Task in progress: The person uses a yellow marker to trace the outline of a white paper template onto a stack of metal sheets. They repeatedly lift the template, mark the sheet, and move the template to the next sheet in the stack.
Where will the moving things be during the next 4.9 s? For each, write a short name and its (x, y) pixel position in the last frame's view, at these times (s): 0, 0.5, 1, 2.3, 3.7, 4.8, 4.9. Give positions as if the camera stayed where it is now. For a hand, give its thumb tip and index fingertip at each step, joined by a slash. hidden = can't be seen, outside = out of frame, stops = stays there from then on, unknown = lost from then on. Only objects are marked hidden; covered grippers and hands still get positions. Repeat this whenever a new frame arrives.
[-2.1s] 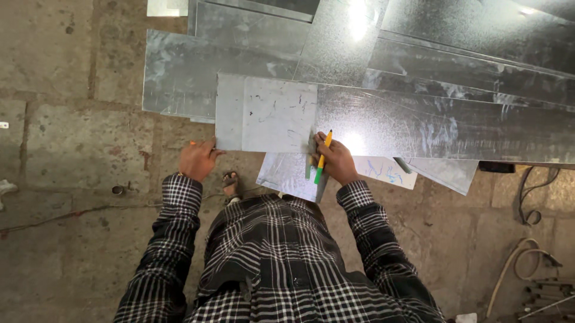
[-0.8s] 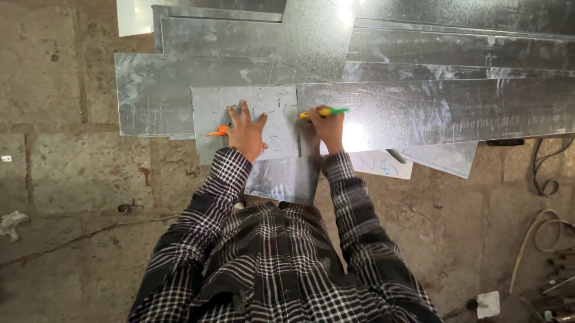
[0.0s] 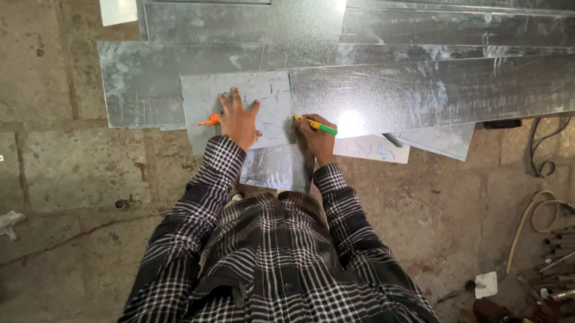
white rectangular template: (237, 111) (243, 108) (228, 107) (263, 111) (269, 102) stops
yellow marker with green cap: (315, 125) (339, 131) (347, 139) (326, 138) (332, 130) stops
left hand: (259, 135)/(257, 100) (238, 123)/(214, 104) (187, 137)/(173, 141) (226, 160)/(206, 116) (232, 151)/(222, 118) stops
right hand: (303, 119)/(305, 116) (331, 124)/(341, 110) (339, 129)/(340, 121) (317, 145)/(319, 132) (322, 135)/(326, 121) stops

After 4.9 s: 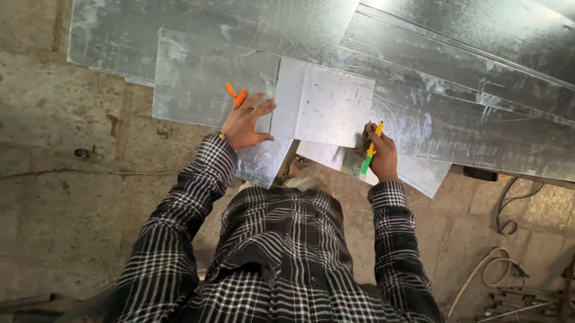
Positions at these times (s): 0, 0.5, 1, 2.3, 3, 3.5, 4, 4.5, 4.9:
white rectangular template: (323, 102) (290, 102) (291, 100) (291, 99) (315, 104) (288, 106) (291, 97) (295, 94) (299, 92)
yellow marker with green cap: (372, 148) (365, 99) (365, 95) (379, 146) (385, 137) (342, 134) (345, 136) (350, 134) (355, 134)
left hand: (271, 142)/(273, 105) (311, 139)/(319, 107) (311, 137)/(318, 106) (301, 134)/(320, 105) (333, 131)/(343, 111) (256, 148)/(253, 102) (249, 132)/(245, 84) (249, 129)/(247, 88) (252, 129)/(251, 89)
right hand: (359, 147)/(368, 138) (358, 93)/(357, 91) (358, 87)/(356, 91) (373, 138)/(374, 130) (363, 138)/(378, 121) (332, 143)/(337, 127) (335, 141)/(340, 130) (339, 140)/(344, 129) (346, 141)/(348, 132)

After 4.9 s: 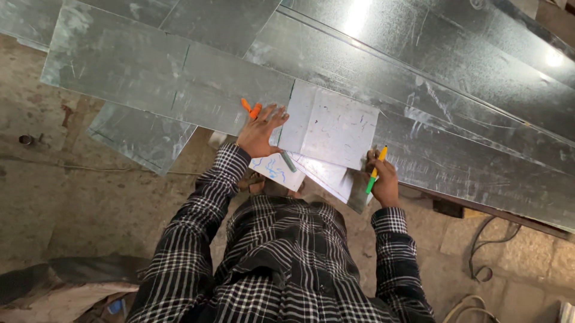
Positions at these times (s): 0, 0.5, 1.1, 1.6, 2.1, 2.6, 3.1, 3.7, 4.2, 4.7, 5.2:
white rectangular template: (329, 125) (326, 126) (316, 127) (310, 120) (310, 120) (309, 120) (312, 119) (273, 119) (305, 133) (297, 130) (311, 127)
yellow marker with green cap: (376, 170) (375, 169) (393, 141) (380, 124) (377, 131) (374, 158) (378, 171) (411, 174) (365, 167) (344, 172) (359, 172)
left hand: (280, 154)/(286, 117) (276, 154)/(282, 116) (314, 160)/(326, 128) (323, 156)/(336, 127) (322, 155)/(336, 126) (323, 154)/(336, 126) (327, 154)/(339, 125) (273, 136)/(291, 122) (308, 166)/(325, 151) (248, 158)/(247, 117) (263, 156)/(264, 122)
right hand: (366, 176)/(370, 167) (361, 174)/(368, 167) (399, 137)/(388, 130) (374, 117)/(373, 115) (371, 125)/(371, 127) (370, 148)/(368, 147) (370, 163)/(370, 162) (407, 166)/(414, 152) (345, 176)/(361, 155) (335, 174)/(341, 153) (350, 172)/(353, 154)

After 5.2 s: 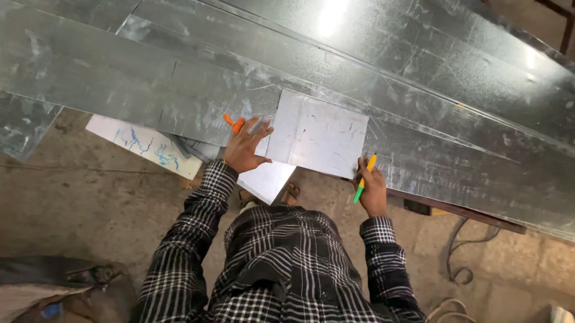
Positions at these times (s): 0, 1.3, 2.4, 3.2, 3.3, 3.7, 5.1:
white rectangular template: (318, 134) (314, 136) (306, 133) (305, 132) (305, 131) (306, 131) (313, 139)
yellow marker with green cap: (365, 178) (367, 172) (377, 134) (372, 173) (371, 173) (369, 170) (365, 172)
left hand: (270, 163)/(271, 129) (272, 173)/(277, 130) (305, 171)/(330, 155) (313, 172)/(331, 153) (314, 171)/(332, 153) (314, 170)/(332, 152) (296, 168)/(318, 154)
right hand: (356, 178)/(359, 160) (348, 185)/(362, 166) (375, 128)/(369, 127) (371, 166)/(367, 166) (371, 165)/(366, 165) (368, 163)/(366, 162) (349, 188)/(357, 168)

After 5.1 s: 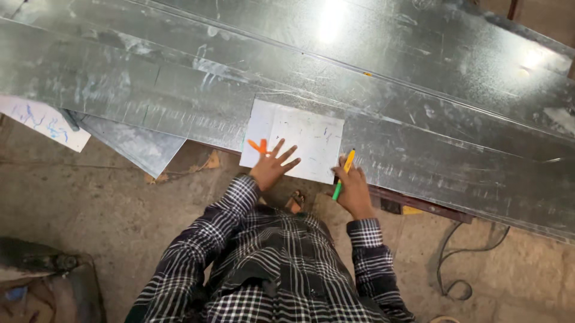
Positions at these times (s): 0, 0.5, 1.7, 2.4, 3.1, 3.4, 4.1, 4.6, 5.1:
white rectangular template: (293, 141) (296, 145) (316, 140) (287, 139) (289, 138) (290, 138) (293, 140) (340, 157) (332, 146)
yellow marker with green cap: (344, 174) (345, 182) (362, 180) (362, 144) (358, 176) (358, 176) (375, 188) (437, 199) (377, 180)
left hand: (277, 170)/(298, 156) (244, 165)/(251, 132) (263, 165)/(267, 131) (302, 170)/(312, 143) (305, 169)/(315, 143) (306, 169)/(317, 143) (293, 158)/(318, 148) (340, 178)/(363, 166) (294, 178)/(305, 145)
right hand: (329, 191)/(336, 170) (335, 187)/(337, 176) (347, 185)/(353, 169) (356, 137)/(356, 137) (351, 169)/(351, 168) (352, 168)/(352, 167) (371, 181)/(374, 177) (427, 189)/(430, 185) (363, 187)/(372, 176)

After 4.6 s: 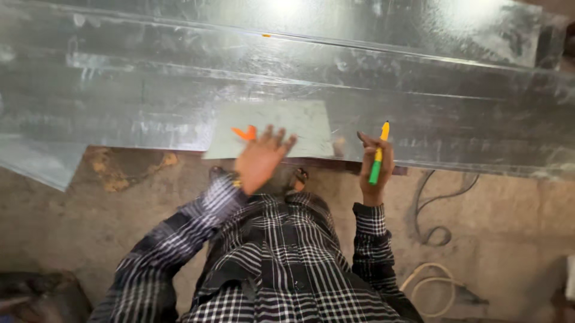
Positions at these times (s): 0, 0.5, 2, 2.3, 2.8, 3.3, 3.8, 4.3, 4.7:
white rectangular template: (270, 129) (258, 117) (242, 100) (238, 100) (233, 101) (233, 100) (232, 99) (228, 107) (228, 107)
yellow marker with green cap: (380, 153) (322, 145) (317, 129) (314, 129) (310, 131) (309, 132) (329, 126) (360, 93) (332, 130)
long galvanized metal strip: (171, 115) (171, 115) (171, 115) (171, 115) (171, 115) (171, 115) (171, 115) (146, 108) (142, 118)
left hand: (271, 153)/(293, 133) (232, 164)/(232, 124) (213, 144)/(204, 106) (210, 144)/(202, 106) (205, 145)/(200, 109) (203, 143)/(199, 108) (200, 143)/(202, 111) (188, 138)/(194, 120) (202, 161)/(196, 122)
right hand: (366, 144)/(371, 138) (310, 156)/(314, 142) (306, 144)/(309, 127) (302, 144)/(304, 125) (298, 145)/(299, 126) (300, 145)/(297, 120) (313, 134)/(320, 121) (346, 96)/(373, 76) (315, 132)/(326, 117)

